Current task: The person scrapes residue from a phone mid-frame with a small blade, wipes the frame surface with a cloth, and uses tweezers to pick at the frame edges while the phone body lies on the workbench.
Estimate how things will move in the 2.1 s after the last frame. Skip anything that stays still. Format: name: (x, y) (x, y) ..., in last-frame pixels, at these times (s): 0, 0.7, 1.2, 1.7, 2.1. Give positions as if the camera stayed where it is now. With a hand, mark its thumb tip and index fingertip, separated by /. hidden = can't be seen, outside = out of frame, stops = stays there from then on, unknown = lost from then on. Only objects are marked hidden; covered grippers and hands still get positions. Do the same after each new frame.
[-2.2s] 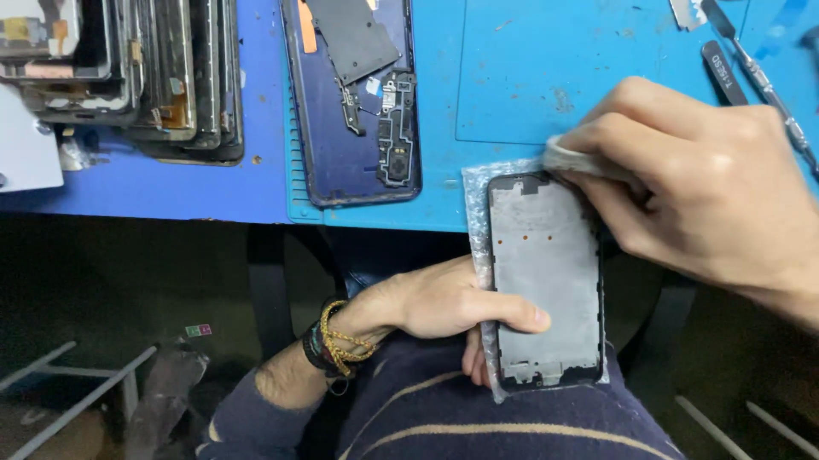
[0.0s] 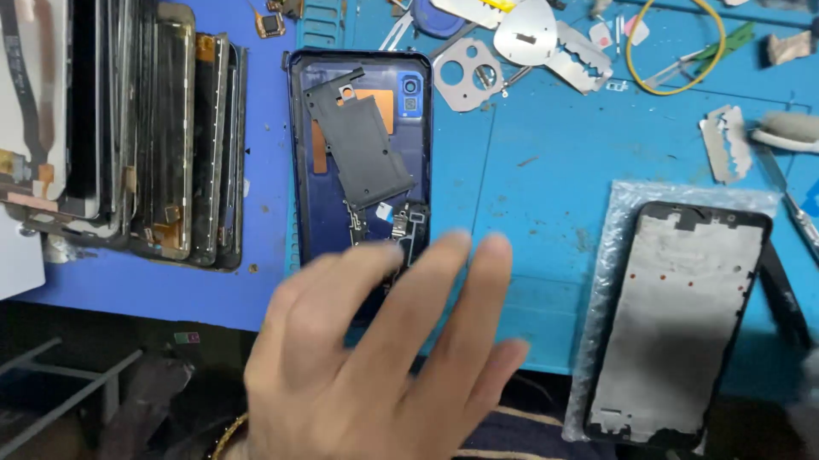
dirty white cloth: hidden hidden (598, 192) (600, 193) (658, 183)
left hand: (505, 337)/(493, 268) (510, 266)/(483, 166) (511, 285)/(480, 165) (508, 278)/(455, 191) (514, 263)/(464, 161)

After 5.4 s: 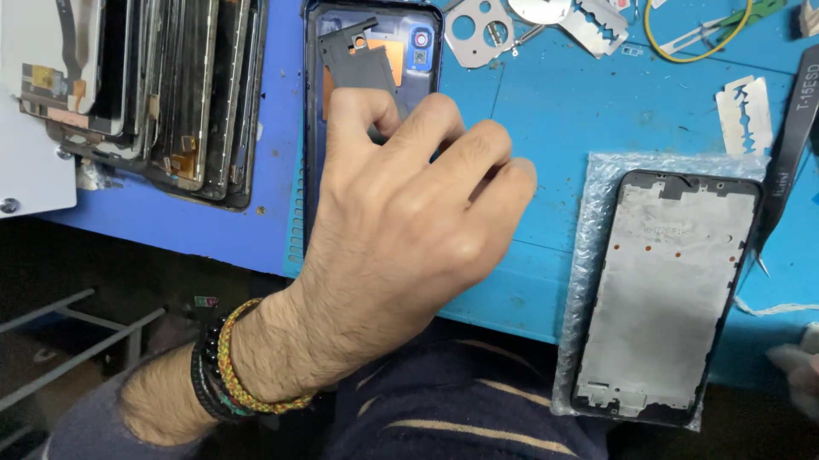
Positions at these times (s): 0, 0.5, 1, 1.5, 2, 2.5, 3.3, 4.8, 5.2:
dirty white cloth: hidden hidden (721, 247) (640, 205) (635, 203) (657, 201) (655, 210) (646, 237) (681, 229)
left hand: (491, 189)/(491, 185) (481, 209)/(483, 195) (545, 324)/(512, 191) (531, 338)/(499, 183) (534, 312)/(478, 211) (526, 310)/(490, 188) (536, 350)/(510, 189) (480, 321)/(499, 150) (424, 218)/(431, 159)

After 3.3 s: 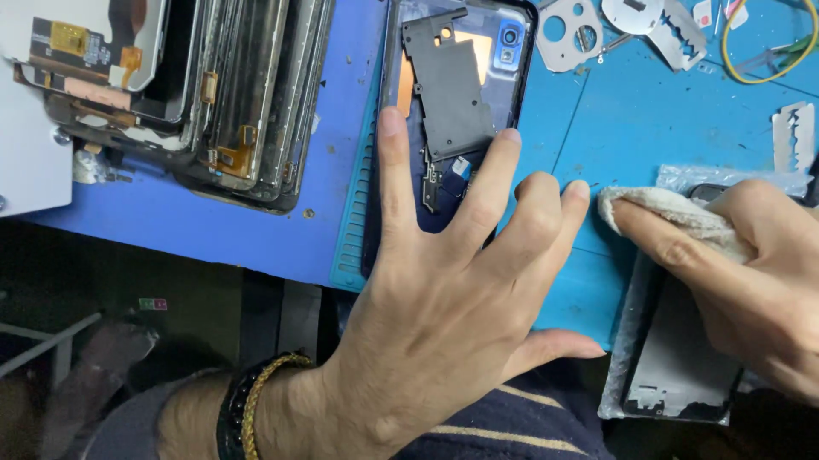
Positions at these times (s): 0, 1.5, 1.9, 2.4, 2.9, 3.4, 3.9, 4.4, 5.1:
dirty white cloth: (676, 215) (665, 242) (698, 234) (699, 231) (703, 224) (674, 235) (677, 230) (689, 227) (668, 232)
left hand: (592, 365)/(571, 196) (531, 336)/(566, 155) (471, 225)/(486, 162) (531, 296)/(481, 203) (526, 279)/(477, 215) (541, 256)/(484, 204) (535, 263)/(477, 215) (518, 252)/(472, 228) (529, 257)/(469, 229)
right hand: (691, 287)/(630, 216) (680, 295)/(630, 239) (689, 293)/(641, 244) (664, 268)/(628, 244) (686, 280)/(643, 224) (668, 277)/(617, 223) (667, 270)/(610, 212) (676, 270)/(616, 208) (667, 277)/(616, 219)

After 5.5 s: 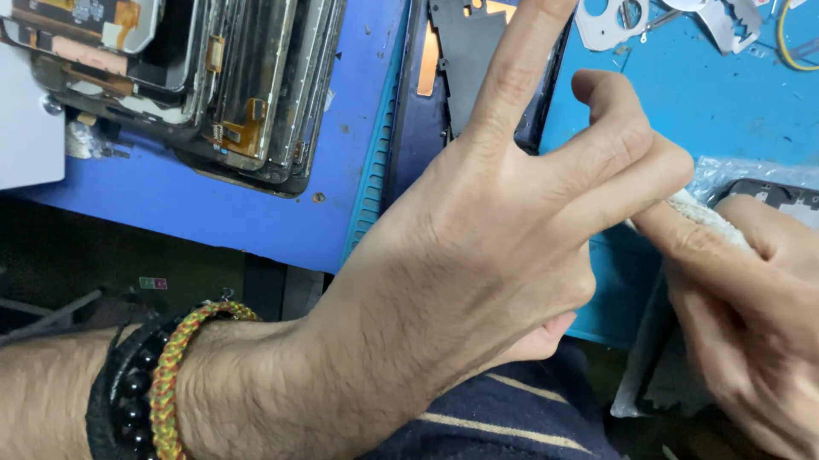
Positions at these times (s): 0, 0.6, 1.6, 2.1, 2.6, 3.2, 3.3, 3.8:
dirty white cloth: (704, 220) (693, 224) (699, 218) (696, 223) (698, 225) (744, 281) (753, 286) (666, 221)
left hand: (552, 252)/(483, 217) (545, 258)/(481, 221) (547, 260)/(482, 222) (551, 252)/(486, 211) (553, 259)/(490, 218) (555, 311)/(516, 172) (554, 311)/(582, 155) (548, 305)/(545, 154)
right hand: (687, 263)/(627, 198) (686, 271)/(634, 209) (682, 263)/(628, 200) (680, 266)/(627, 203) (685, 278)/(628, 208) (740, 342)/(694, 272) (733, 335)/(689, 262) (683, 290)/(622, 210)

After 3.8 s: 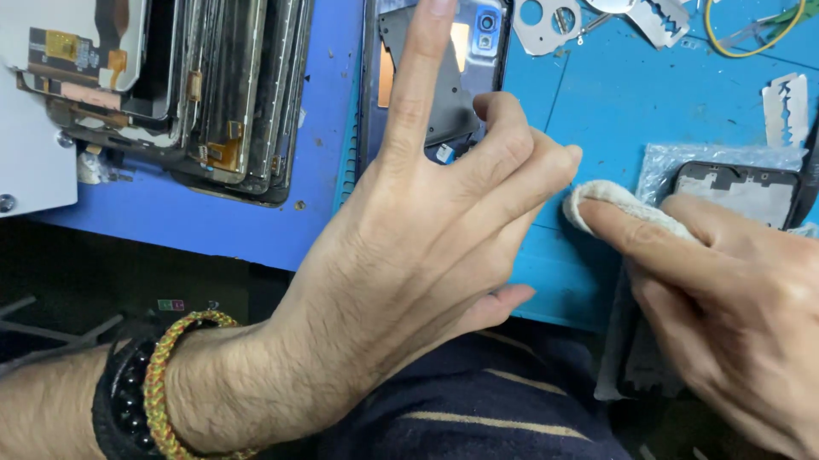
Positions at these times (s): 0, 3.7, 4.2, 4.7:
phone mid-frame with bubble wrap: (710, 281) (710, 281) (725, 264) (737, 295)
dirty white cloth: (627, 207) hidden outside outside
left hand: (519, 294)/(500, 151) (507, 449)/(551, 444) (663, 400)/(662, 405) outside

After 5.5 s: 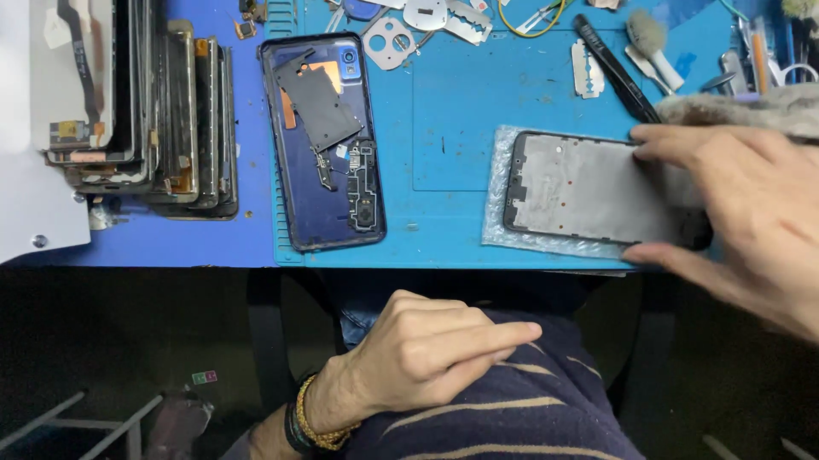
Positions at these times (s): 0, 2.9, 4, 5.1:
phone mid-frame with bubble wrap: (604, 190) (626, 196) stops
black curved tweezers: (621, 79) (566, 251) (505, 175) (687, 281)
tiny black strip: hidden (462, 155) (462, 155) (605, 247)
left hand: (505, 352)/(533, 330) (485, 248)/(503, 214) (443, 221)/(447, 204) (509, 215)/(498, 195)
right hand: (642, 252)/(652, 136) (633, 317)/(636, 278) (592, 235)/(570, 212) (756, 314)/(722, 322)

